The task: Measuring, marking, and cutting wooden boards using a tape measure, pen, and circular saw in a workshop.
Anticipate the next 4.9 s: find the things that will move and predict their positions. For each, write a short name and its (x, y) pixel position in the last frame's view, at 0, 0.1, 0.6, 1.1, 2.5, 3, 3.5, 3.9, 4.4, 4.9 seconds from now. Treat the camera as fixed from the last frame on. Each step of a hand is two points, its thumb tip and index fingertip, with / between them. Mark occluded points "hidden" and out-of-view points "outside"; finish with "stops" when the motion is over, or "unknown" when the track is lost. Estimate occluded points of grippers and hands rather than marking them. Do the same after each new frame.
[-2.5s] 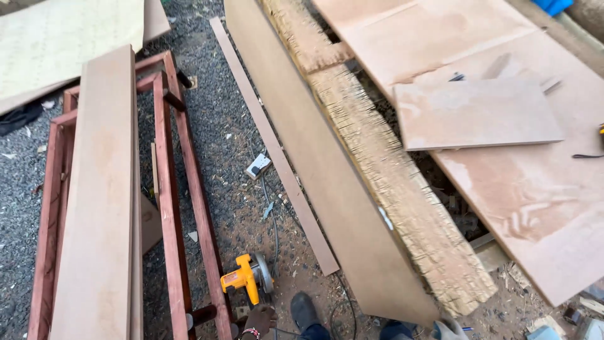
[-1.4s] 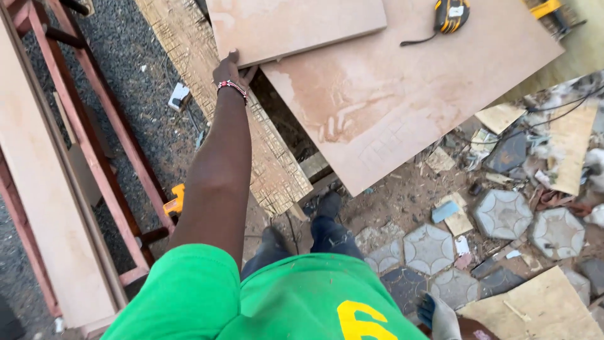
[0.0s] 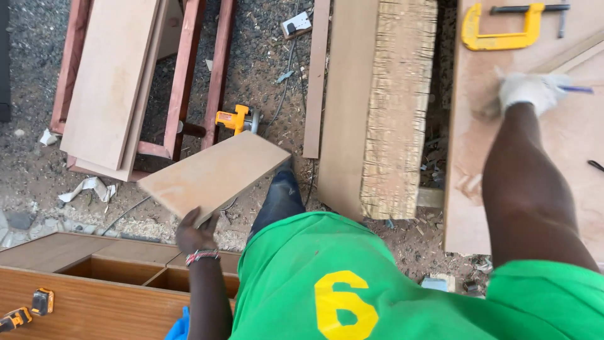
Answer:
small rectangular wooden board: (215, 176) (227, 158) (252, 99) (250, 70) (272, 49) stops
bunch of thin wooden strips: (555, 62) (545, 83) (430, 94) (312, 135) (298, 81) stops
blue pen: (574, 90) (579, 108) hidden hidden (404, 169) (368, 169) (475, 48) (385, 122) (265, 220) hidden
yellow and black tape measure: outside outside outside outside outside outside outside (516, 275) (436, 214) (282, 249)
yellow C-clamp: (505, 30) (505, 30) (505, 30) (505, 30) (505, 30) (505, 30) (511, 22) (500, 39) (285, 215) (229, 331)
left hand: (199, 209)/(198, 209) (210, 184)/(206, 185) (244, 97)/(236, 101) (243, 61)/(245, 69) (408, 172)/(413, 191) (393, 171)/(396, 171) (491, 54)/(498, 26) (481, 76)/(468, 55) (279, 211)/(282, 216) (231, 332)/(239, 329)
right hand: (493, 67)/(561, 75) (498, 68)/(543, 86) (377, 134)/(383, 116) (303, 134)/(305, 139) (391, 187)/(380, 188) outside outside (553, 276)/(538, 259) (446, 217)/(413, 195) (276, 265)/(267, 250)

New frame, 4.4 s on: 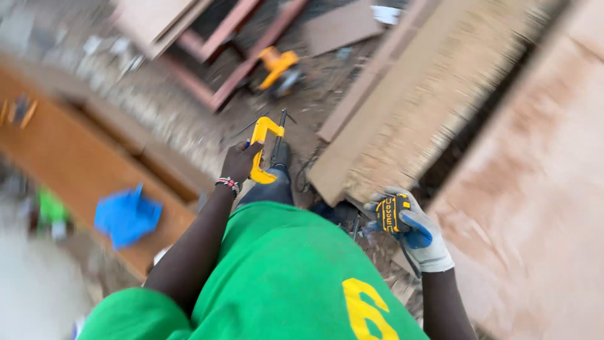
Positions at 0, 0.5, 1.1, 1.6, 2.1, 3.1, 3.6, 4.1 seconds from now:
blue pen: (247, 145) hidden hidden hidden (173, 243) hidden hidden hidden
yellow and black tape measure: (393, 213) (227, 182) (142, 202) (149, 202) stops
yellow C-clamp: (267, 148) (159, 225) (133, 253) (151, 244) (153, 238) stops
hand saw with orange handle: hidden (189, 270) (189, 270) (189, 260) (178, 271) outside outside outside
left hand: (264, 143)/(264, 150) (159, 227)/(167, 230) (141, 258)/(148, 255) (154, 247)/(161, 246) (171, 241)/(180, 238) outside/(188, 339) outside outside
right hand: (399, 212)/(384, 183) (232, 187)/(233, 173) (155, 205)/(137, 194) (200, 210)/(208, 201) (191, 235)/(204, 223) (228, 335)/(240, 326) outside outside/(262, 339)

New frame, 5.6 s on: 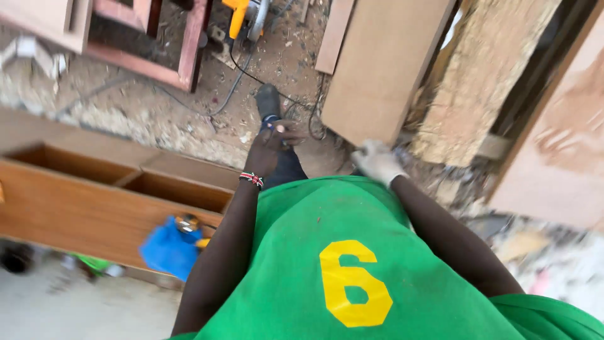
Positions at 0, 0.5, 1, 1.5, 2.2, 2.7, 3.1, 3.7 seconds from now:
blue pen: (270, 124) (164, 85) (181, 8) hidden hidden hidden hidden hidden
long plain brown board: (387, 66) (387, 55) outside outside outside outside outside outside
left hand: (277, 132)/(285, 128) (176, 87)/(188, 89) (192, 5)/(207, 12) outside outside outside outside outside
right hand: (351, 155)/(354, 152) (389, 131)/(399, 137) (381, 128)/(386, 137) (360, 99)/(369, 118) outside outside outside outside

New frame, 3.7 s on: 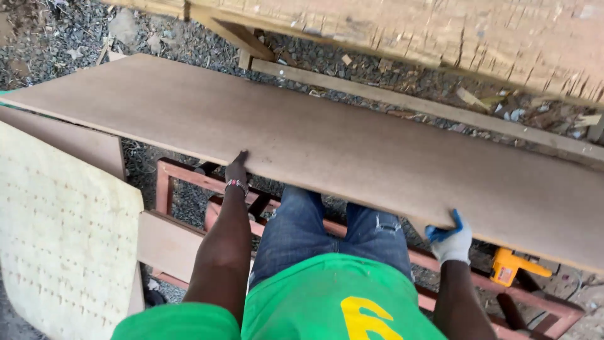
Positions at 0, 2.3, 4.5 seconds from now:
long plain brown board: (326, 151) (300, 220) (262, 80)
left hand: (247, 153)/(248, 158) (118, 193)/(133, 203) (200, 233)/(211, 254)
right hand: (454, 206)/(447, 210) outside (593, 293)/(580, 325)

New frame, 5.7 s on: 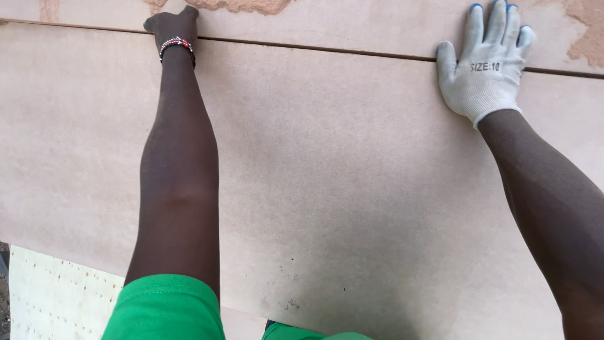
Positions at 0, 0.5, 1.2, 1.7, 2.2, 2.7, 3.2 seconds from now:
blue pen: hidden hidden hidden (268, 65) (283, 43) (312, 29) hidden
long plain brown board: (321, 184) (321, 184) (321, 184) (321, 184) (321, 184) (321, 184) (404, 211)
large stained pinkish board: (316, 23) (304, 24) (364, 20) (365, 12) (372, 5) (394, 1) outside
left hand: (191, 10)/(164, 23) (152, 19)/(135, 25) (143, 3)/(134, 13) (271, 28)/(273, 22) (272, 17)/(281, 13) (301, 20)/(304, 10) (270, 12)/(253, 12)
right hand: (444, 44)/(478, 8) (449, 46)/(484, 9) (448, 46)/(480, 6) (449, 44)/(480, 7) (448, 38)/(476, 5) (449, 40)/(482, 9) (428, 41)/(431, 61)

